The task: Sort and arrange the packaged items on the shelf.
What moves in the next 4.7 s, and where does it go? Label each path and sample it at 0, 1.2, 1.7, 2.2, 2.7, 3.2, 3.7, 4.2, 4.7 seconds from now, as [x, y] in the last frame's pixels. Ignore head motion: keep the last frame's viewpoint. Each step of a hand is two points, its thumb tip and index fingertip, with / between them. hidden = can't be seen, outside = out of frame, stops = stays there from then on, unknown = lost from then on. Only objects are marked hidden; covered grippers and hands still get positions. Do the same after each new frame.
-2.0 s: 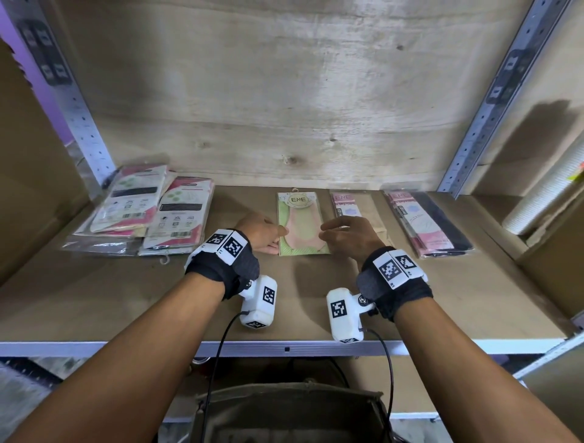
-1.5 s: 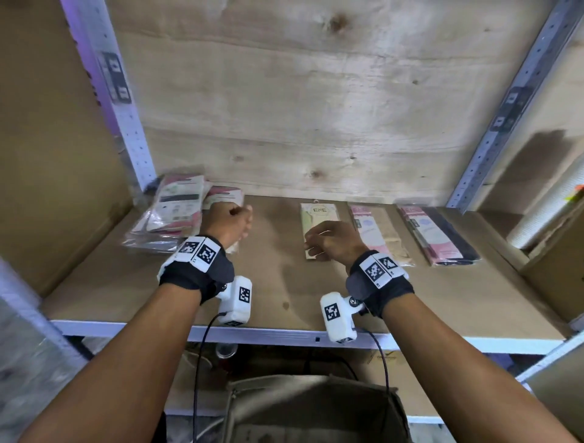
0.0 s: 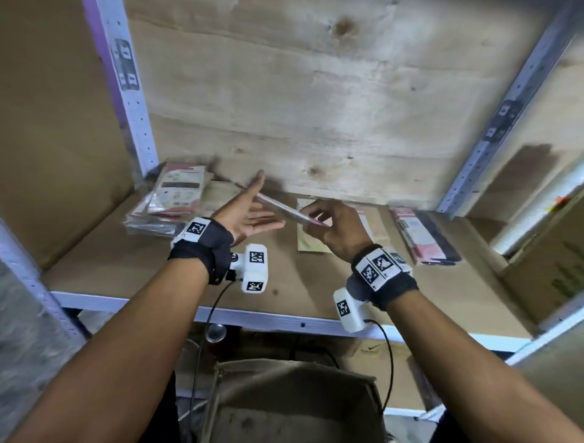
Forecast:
black stocking packet with pink label: [281, 206] [316, 265] [313, 260] [318, 257] [347, 233] [392, 218] [432, 222] [428, 230] [427, 232]
left hand: [270, 175]/[270, 198] [277, 201]/[269, 225] [277, 204]/[276, 220] [280, 198]/[278, 217] [317, 206]/[311, 227] [393, 245]/[391, 231] [431, 240]/[419, 230] [431, 245]/[422, 235] [429, 229]/[409, 229]
right hand: [305, 227]/[302, 217] [333, 264]/[331, 256] [337, 260]/[332, 250] [344, 259]/[335, 249] [369, 241]/[362, 242] [411, 231]/[409, 224] [455, 232]/[458, 227] [450, 242]/[451, 237] [461, 237]/[472, 229]

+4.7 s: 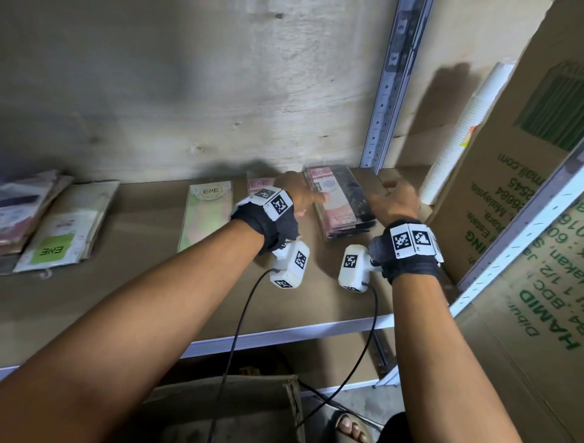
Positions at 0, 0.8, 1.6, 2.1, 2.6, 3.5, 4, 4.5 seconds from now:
green sock packet with white sock: [70, 224] hidden [81, 224] [97, 199] [143, 221] [158, 272] [153, 230] [167, 209]
left hand: [331, 195]/[311, 200] [39, 174]/[47, 190] [0, 224]/[20, 214] [65, 222]/[44, 223] [117, 215]/[121, 217] [103, 204]/[94, 241] [101, 209]/[135, 241] [160, 239]/[163, 237]
right hand: [371, 197]/[384, 185] [156, 221]/[153, 222] [91, 236]/[118, 232] [138, 185]/[124, 198] [167, 239]/[182, 246] [181, 269]/[190, 265] [191, 242]/[198, 238] [197, 232]/[206, 218]

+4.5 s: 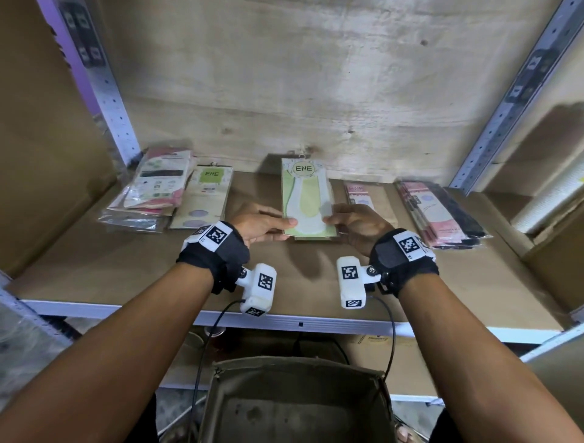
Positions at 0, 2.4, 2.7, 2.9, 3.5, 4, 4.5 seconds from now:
green sock packet with grey sock: [203, 196] [191, 194] [205, 196] [218, 194] [258, 189] [300, 224] [308, 219]
left hand: [296, 223]/[290, 222] [165, 183]/[170, 184] [160, 181]/[164, 180] [175, 182]/[182, 181] [248, 168]/[249, 175] [270, 184]/[272, 185] [265, 170]/[272, 189]
right hand: [323, 223]/[325, 212] [215, 210]/[215, 191] [220, 209]/[245, 197] [235, 202]/[249, 197] [287, 234]/[287, 213] [321, 247]/[324, 231] [331, 236]/[327, 229]

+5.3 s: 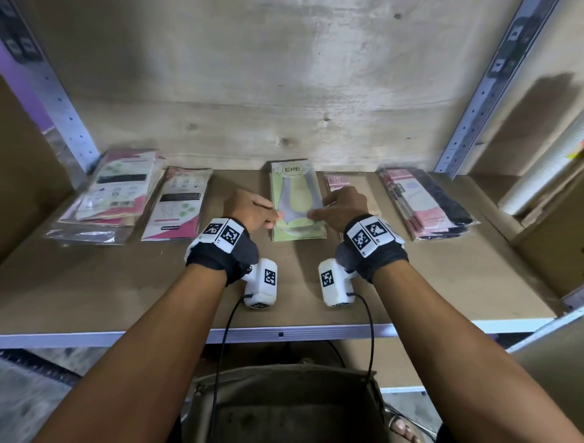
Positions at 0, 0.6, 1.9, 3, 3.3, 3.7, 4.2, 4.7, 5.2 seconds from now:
black stocking packet with pink label: [179, 203] [179, 203] [186, 202] [289, 177] [285, 196] [285, 236] [303, 239] [304, 239] [323, 227]
left hand: [284, 218]/[273, 211] [282, 223]/[276, 222] [124, 189]/[126, 193] [275, 193]/[276, 195] [278, 196]/[279, 194] [246, 179]/[240, 178] [245, 179]/[244, 202] [243, 182]/[236, 215] [256, 157]/[260, 193]
right hand: [309, 212]/[324, 209] [307, 224]/[324, 214] [174, 210]/[186, 197] [320, 212]/[314, 199] [307, 228]/[304, 222] [321, 259]/[317, 247] [355, 253]/[342, 239] [358, 255]/[348, 245] [385, 241]/[374, 235]

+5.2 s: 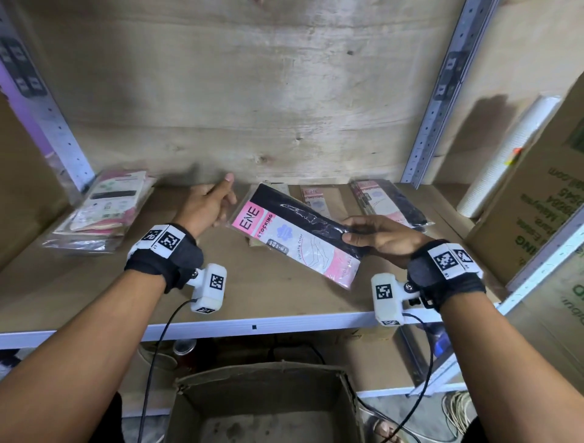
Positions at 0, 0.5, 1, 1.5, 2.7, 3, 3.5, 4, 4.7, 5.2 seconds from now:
black stocking packet with pink label: [299, 234] [357, 184] [379, 187] [381, 201] [395, 203] stops
beige stocking packet with pink label: [110, 200] [110, 200] [110, 200] [110, 200] [110, 200] [110, 200] [127, 199] [152, 207] [219, 210] [254, 237]
left hand: [229, 170]/[235, 201] [365, 207]/[357, 203] [383, 213]/[372, 205] [387, 220]/[378, 213] [246, 205]/[245, 218] [153, 188]/[160, 205] [54, 188]/[66, 201] [71, 191]/[82, 201] [189, 188]/[197, 189] [222, 206]/[226, 204]
right hand: [346, 239]/[336, 235] [394, 206]/[389, 202] [420, 198]/[421, 196] [420, 212]/[422, 212] [338, 215]/[340, 216] [228, 223]/[231, 229] [121, 195]/[136, 209] [142, 213]/[147, 217] [224, 249]/[228, 219] [272, 245]/[268, 239]

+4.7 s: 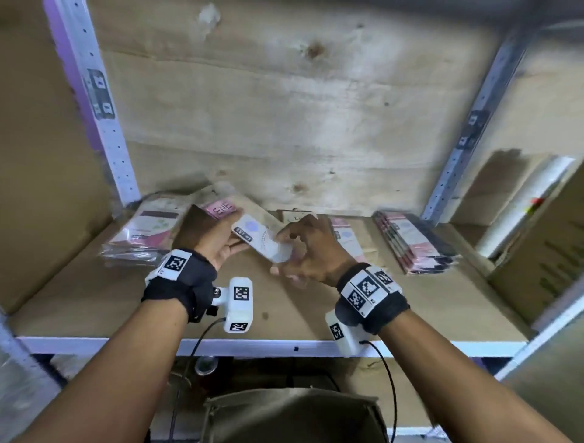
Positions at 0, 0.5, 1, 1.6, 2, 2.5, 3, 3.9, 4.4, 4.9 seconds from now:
beige stocking packet with pink label: [255, 233] [285, 260] [294, 273] [297, 268] [292, 262] [297, 264] [344, 219] [360, 238] [360, 238] [353, 226]
left hand: [244, 211]/[249, 213] [269, 230]/[271, 229] [263, 213]/[264, 228] [256, 205]/[244, 234] [247, 200]/[240, 226] [250, 202]/[233, 234] [331, 241]/[324, 252] [361, 264]/[344, 252] [362, 262]/[344, 251] [273, 220]/[271, 228]
right hand: [276, 270]/[279, 242] [316, 270]/[309, 264] [328, 283]/[326, 266] [342, 277]/[336, 270] [336, 270]/[328, 264] [342, 271]/[333, 265] [362, 240]/[363, 242] [383, 259]/[387, 250] [384, 258]/[385, 251] [335, 243]/[335, 240]

